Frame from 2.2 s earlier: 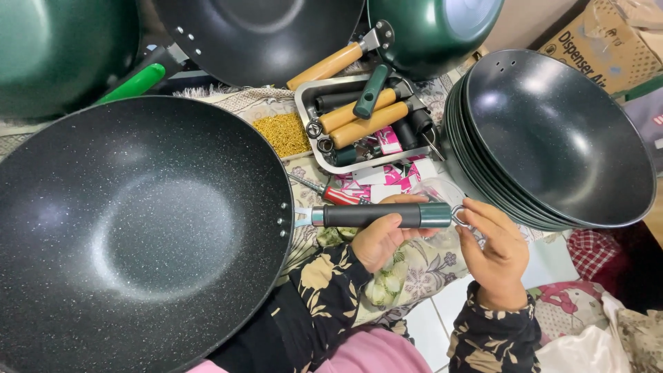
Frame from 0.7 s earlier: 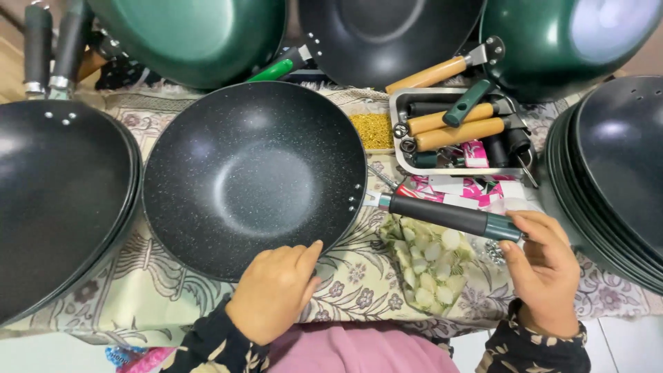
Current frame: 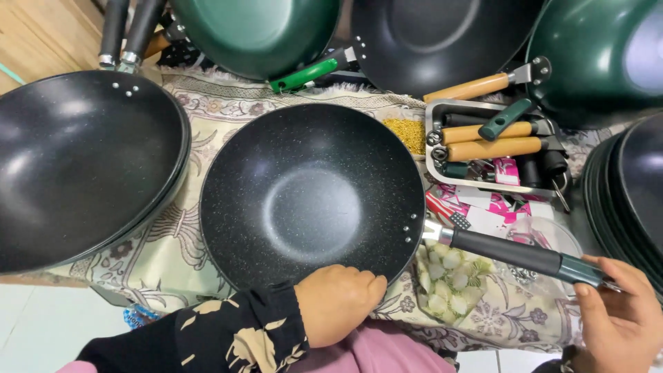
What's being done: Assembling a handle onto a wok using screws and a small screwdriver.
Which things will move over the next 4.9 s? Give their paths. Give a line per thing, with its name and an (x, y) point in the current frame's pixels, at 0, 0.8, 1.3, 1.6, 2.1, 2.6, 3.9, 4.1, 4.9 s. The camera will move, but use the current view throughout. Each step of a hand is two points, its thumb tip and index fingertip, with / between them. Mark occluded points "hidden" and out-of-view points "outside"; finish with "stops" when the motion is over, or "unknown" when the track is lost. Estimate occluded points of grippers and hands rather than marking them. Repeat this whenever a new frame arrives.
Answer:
black speckled wok with black and green handle: (313, 205) (313, 197) (316, 190) (320, 189) (323, 186) (319, 186) stops
left hand: (370, 300)/(367, 292) (542, 288)/(580, 255) (572, 293)/(577, 259) (573, 285)/(571, 261) (574, 281)/(570, 259) (569, 281)/(565, 257) (564, 279)/(564, 257) stops
right hand: (578, 292)/(604, 265) (584, 297)/(620, 261) (589, 281)/(609, 259) (601, 277)/(607, 259) (601, 290)/(625, 282) (613, 287)/(625, 271) (606, 280)/(614, 267) (610, 280)/(614, 265) (599, 286)/(607, 280)

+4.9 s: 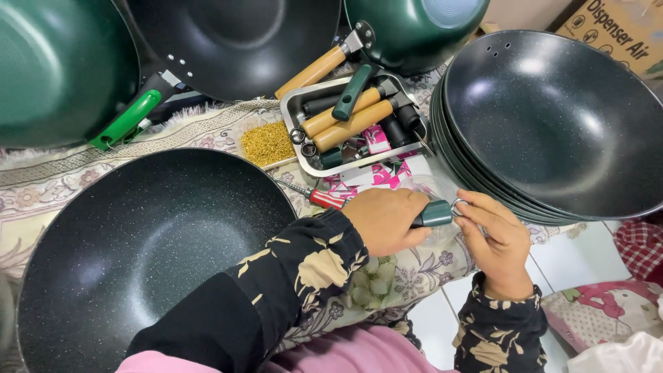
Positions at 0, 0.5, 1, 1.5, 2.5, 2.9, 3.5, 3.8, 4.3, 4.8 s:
metal hanging ring screw: (460, 208) (460, 221) (461, 228) (462, 230) (461, 231) (461, 233) (461, 239) stops
left hand: (426, 228)/(420, 205) (426, 240)/(420, 214) (426, 248)/(419, 220) (426, 248)/(419, 222) (426, 252)/(424, 216) (426, 249)/(417, 222) (426, 249)/(416, 227) (428, 252)/(417, 228) stops
right hand: (455, 218)/(458, 211) (451, 231)/(456, 219) (454, 229)/(455, 216) (444, 250)/(451, 220) (440, 237)/(439, 217) (444, 248)/(459, 212) (449, 242)/(456, 228) (452, 241)/(454, 228) (461, 243)/(459, 223) (461, 241)/(460, 225)

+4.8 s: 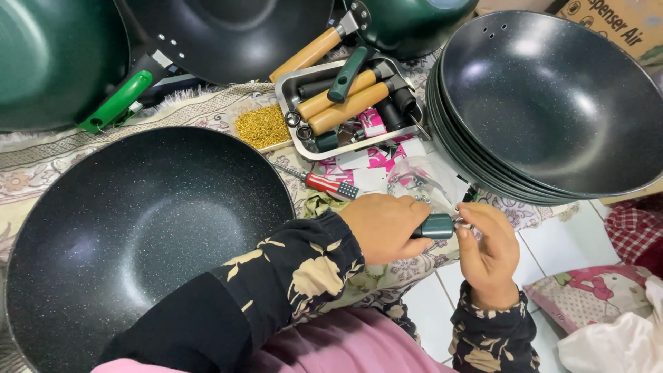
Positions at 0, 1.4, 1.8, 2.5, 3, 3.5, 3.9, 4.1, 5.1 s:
black speckled wok with black and green handle: (152, 245) (153, 245) (154, 245) (148, 243) (148, 244) (145, 244) (144, 248) (143, 249) (137, 249)
metal hanging ring screw: (462, 223) (460, 228) (460, 227) (451, 187) (444, 183) (442, 181) stops
left hand: (428, 239)/(421, 212) (427, 240)/(418, 216) (425, 240)/(418, 216) (415, 205)/(408, 186) (411, 197)/(403, 181) (409, 200)/(403, 178) (407, 199)/(402, 177) (405, 200)/(402, 178) (343, 208)/(343, 166)
right hand: (461, 225)/(460, 209) (451, 234)/(455, 225) (454, 229)/(456, 216) (446, 193)/(448, 185) (442, 183)/(436, 172) (440, 173)/(434, 163) (433, 190)/(432, 176) (437, 187)/(432, 176) (432, 200)/(423, 171)

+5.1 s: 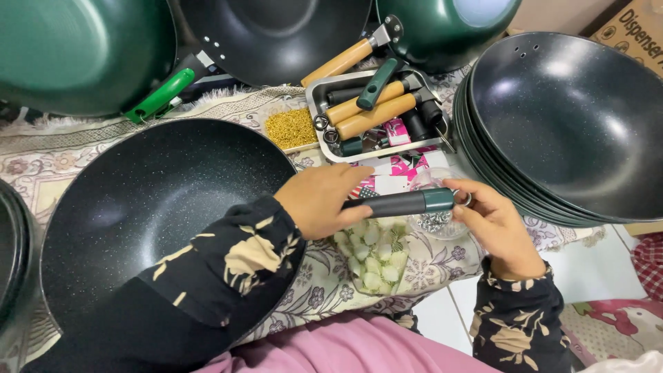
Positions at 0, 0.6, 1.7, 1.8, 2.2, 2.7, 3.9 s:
left hand: (366, 210)/(369, 170) (393, 211)/(394, 186) (426, 214)/(418, 194) (425, 212)/(417, 193) (426, 214)/(418, 194) (427, 214)/(416, 191) (433, 222)/(423, 197)
right hand: (453, 212)/(446, 182) (451, 219)/(444, 188) (452, 209)/(454, 196) (452, 206)/(453, 193) (464, 192)/(462, 179) (458, 203)/(458, 193) (468, 195)/(456, 187)

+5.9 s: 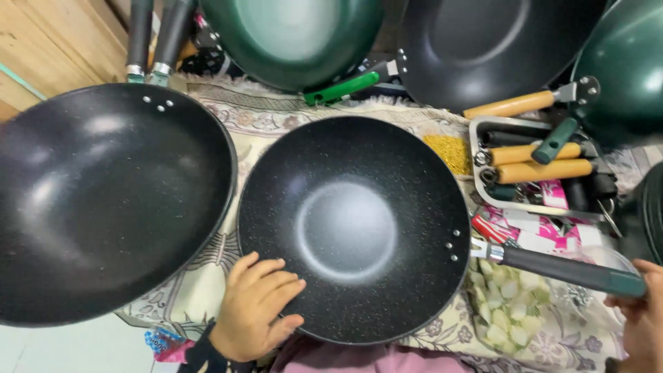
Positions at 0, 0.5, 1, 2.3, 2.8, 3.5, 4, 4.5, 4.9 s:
black speckled wok with black and green handle: (354, 230) (357, 236) (350, 229) (332, 224) (325, 227) (339, 226) stops
metal hanging ring screw: (650, 289) hidden hidden (644, 254) outside outside hidden hidden hidden
left hand: (304, 319)/(302, 285) (299, 332)/(293, 326) (299, 323)/(295, 313) (266, 315)/(275, 311) (275, 310)/(279, 307) (357, 320)/(353, 296) (453, 163)/(450, 155) (442, 137)/(434, 137) (437, 138)/(435, 139)

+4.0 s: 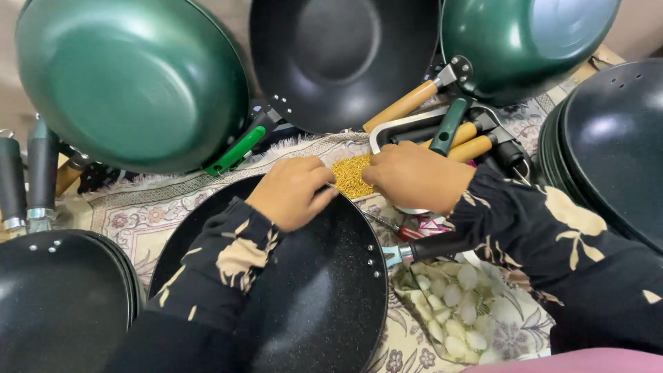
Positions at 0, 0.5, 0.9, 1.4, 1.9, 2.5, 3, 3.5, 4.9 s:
left hand: (333, 191)/(331, 182) (328, 161)/(325, 162) (325, 163)/(327, 163) (329, 173)/(333, 159) (331, 175)/(334, 169) stops
right hand: (380, 183)/(381, 182) (352, 171)/(351, 169) (353, 167)/(350, 166) (348, 157)/(347, 152) (345, 161)/(345, 157) (356, 162)/(357, 163) (352, 176)/(353, 172) (351, 160)/(350, 159) (349, 152)/(348, 153)

